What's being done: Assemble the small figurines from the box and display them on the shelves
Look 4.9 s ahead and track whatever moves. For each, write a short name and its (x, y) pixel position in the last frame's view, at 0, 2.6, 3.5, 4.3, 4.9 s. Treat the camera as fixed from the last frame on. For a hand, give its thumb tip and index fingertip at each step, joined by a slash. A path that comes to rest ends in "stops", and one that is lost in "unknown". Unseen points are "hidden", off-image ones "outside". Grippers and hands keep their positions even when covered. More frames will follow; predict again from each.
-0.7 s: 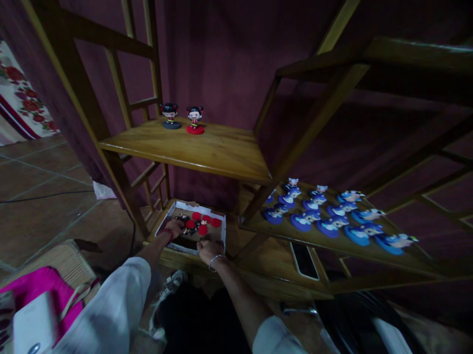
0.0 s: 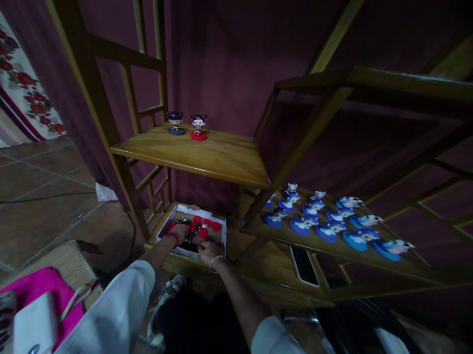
black-haired doll figurine with red base: (202, 231) (207, 240) (205, 234) (198, 230) (197, 228)
right hand: (199, 247)/(198, 252) (208, 244)/(208, 236) (207, 238)/(206, 233) (203, 231)/(202, 225) (200, 233)/(201, 222)

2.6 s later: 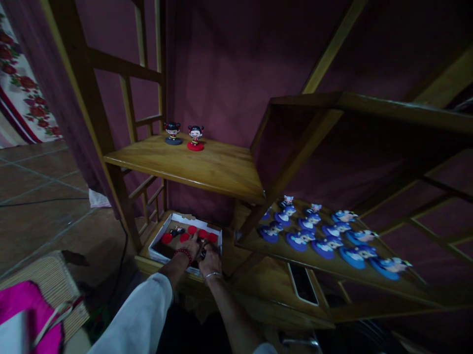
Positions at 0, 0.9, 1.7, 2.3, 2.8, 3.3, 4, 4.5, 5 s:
black-haired doll figurine with red base: (201, 251) (199, 244) (192, 240) (191, 239) (186, 243) (184, 250) (183, 258) (185, 265) (183, 265)
right hand: (201, 256)/(203, 246) (201, 249)/(200, 244) (196, 242)/(196, 235) (193, 245)/(195, 233) (188, 252)/(189, 239) (186, 263)/(187, 243) (183, 281)/(177, 254) (179, 281)/(172, 265) (178, 283)/(172, 274)

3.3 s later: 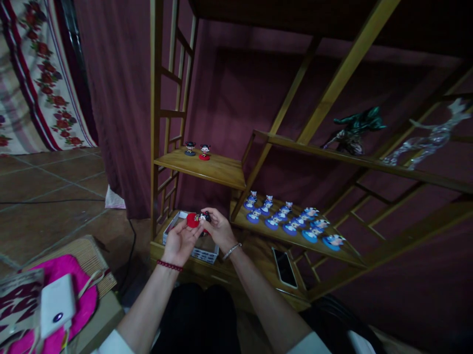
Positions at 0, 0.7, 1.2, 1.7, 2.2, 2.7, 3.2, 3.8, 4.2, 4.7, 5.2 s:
black-haired doll figurine with red base: (199, 218) (200, 218) (201, 221) (200, 220) (199, 222) (196, 226) (196, 221) (198, 220) (196, 213) (193, 205) (193, 195)
left hand: (188, 220)/(193, 215) (189, 220)/(194, 214) (191, 221)/(195, 215) (191, 223)/(194, 220) (192, 225)/(195, 220) (192, 226)/(196, 221) (191, 224)/(196, 220) (193, 222)/(199, 218) (192, 215)/(198, 211) (189, 209)/(198, 206) (187, 199)/(199, 195)
right hand: (202, 221)/(202, 212) (203, 222)/(199, 211) (201, 223)/(197, 216) (200, 223)/(197, 219) (200, 224)/(193, 221) (197, 226)/(191, 224) (197, 225)/(190, 215) (199, 225)/(193, 211) (198, 218)/(194, 203) (190, 220)/(191, 192) (186, 213)/(191, 183)

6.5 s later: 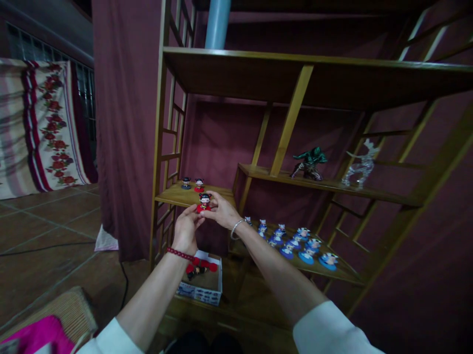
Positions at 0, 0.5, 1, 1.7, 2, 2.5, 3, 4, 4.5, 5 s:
black-haired doll figurine with red base: (205, 203) (210, 198) (214, 194) (217, 191) (216, 190) stops
left hand: (198, 216)/(198, 206) (205, 209)/(205, 199) (207, 207)/(213, 203) (209, 199)/(210, 199) (211, 199)/(210, 198) (211, 199)/(209, 197) (211, 199)/(209, 197) (198, 191)/(194, 188) stops
right hand: (201, 214)/(203, 194) (205, 206)/(210, 191) (208, 202)/(212, 191) (212, 197)/(217, 188) (213, 196)/(217, 188) (211, 194)/(215, 188) stops

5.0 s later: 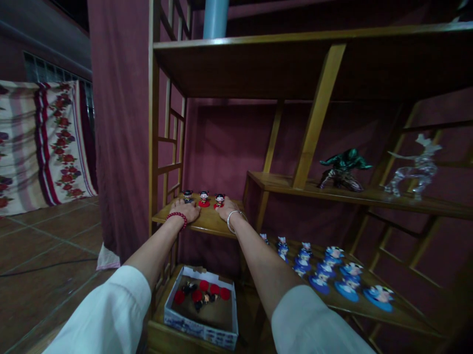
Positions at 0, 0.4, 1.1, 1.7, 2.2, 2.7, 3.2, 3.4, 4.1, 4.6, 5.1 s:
left hand: (201, 207)/(195, 204) (200, 206)/(193, 204) (198, 206)/(194, 204) (195, 207)/(193, 209) (215, 212)/(210, 204) (216, 209)/(212, 206) (213, 209)/(209, 208) stops

